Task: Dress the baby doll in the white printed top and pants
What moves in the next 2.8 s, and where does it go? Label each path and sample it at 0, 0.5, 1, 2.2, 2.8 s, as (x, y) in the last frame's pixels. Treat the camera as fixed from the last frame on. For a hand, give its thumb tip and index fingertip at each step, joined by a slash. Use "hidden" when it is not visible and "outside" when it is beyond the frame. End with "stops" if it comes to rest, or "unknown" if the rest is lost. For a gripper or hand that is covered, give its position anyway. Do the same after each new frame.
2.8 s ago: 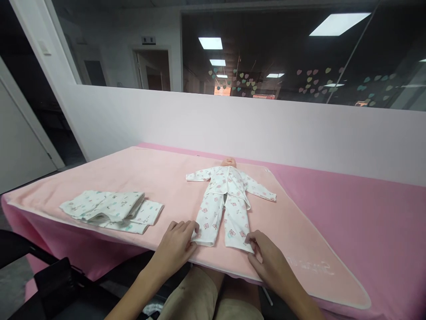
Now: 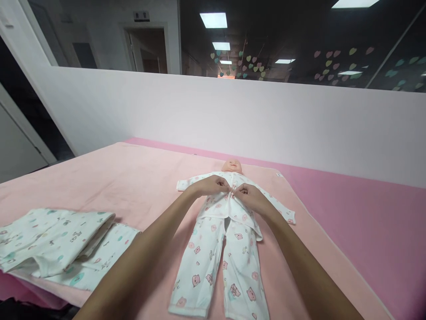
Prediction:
left hand: (230, 190)/(229, 193) (232, 189)/(229, 194) (236, 179)/(225, 182) (233, 173)/(228, 176) (233, 173)/(229, 177)
right hand: (233, 191)/(235, 194) (235, 191)/(235, 197) (234, 181)/(236, 182) (235, 174)/(237, 175) (234, 173)/(235, 175)

